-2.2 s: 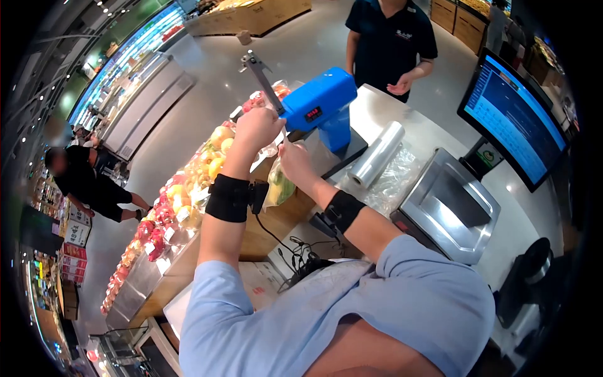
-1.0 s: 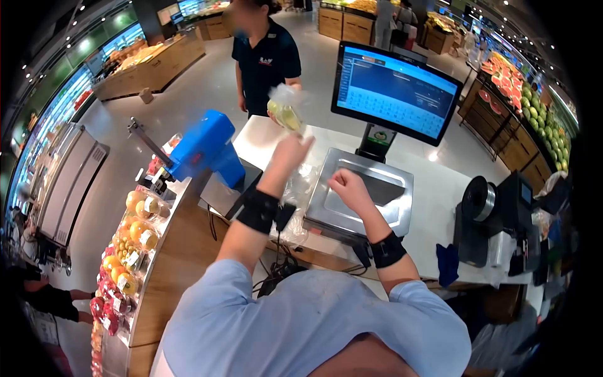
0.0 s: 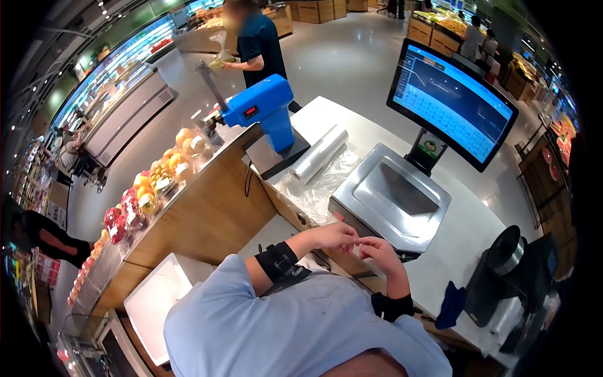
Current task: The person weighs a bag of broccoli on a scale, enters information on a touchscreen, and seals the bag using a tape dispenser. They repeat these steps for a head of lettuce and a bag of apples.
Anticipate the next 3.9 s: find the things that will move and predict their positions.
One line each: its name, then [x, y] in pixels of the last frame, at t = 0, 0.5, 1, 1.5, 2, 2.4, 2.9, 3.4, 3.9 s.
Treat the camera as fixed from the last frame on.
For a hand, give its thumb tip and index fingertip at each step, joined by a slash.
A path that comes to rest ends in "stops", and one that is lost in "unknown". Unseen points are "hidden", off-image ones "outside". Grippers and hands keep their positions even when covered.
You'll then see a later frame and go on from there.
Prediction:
left hand: [356, 238]/[356, 244] [337, 225]/[339, 232] [330, 223]/[330, 229] [337, 238]/[335, 242] [353, 248]/[348, 252] [351, 247]/[352, 249] [342, 248]/[349, 247] [349, 251]/[355, 252] [350, 255]/[354, 254]
right hand: [362, 246]/[356, 242] [345, 231]/[338, 231] [337, 226]/[333, 228] [341, 248]/[338, 241] [356, 256]/[352, 250] [357, 256]/[354, 250] [355, 255]/[357, 246] [354, 255]/[354, 258] [353, 254]/[351, 254]

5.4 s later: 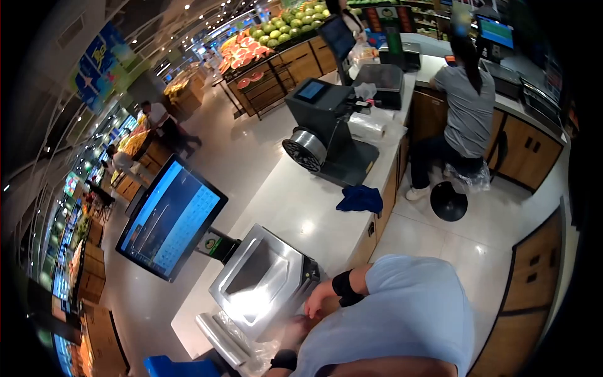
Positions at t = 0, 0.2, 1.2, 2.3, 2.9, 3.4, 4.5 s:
left hand: [308, 325]/[311, 319] [309, 321]/[311, 320] [312, 318]/[310, 318] [301, 313]/[302, 317] [294, 313]/[298, 317] stops

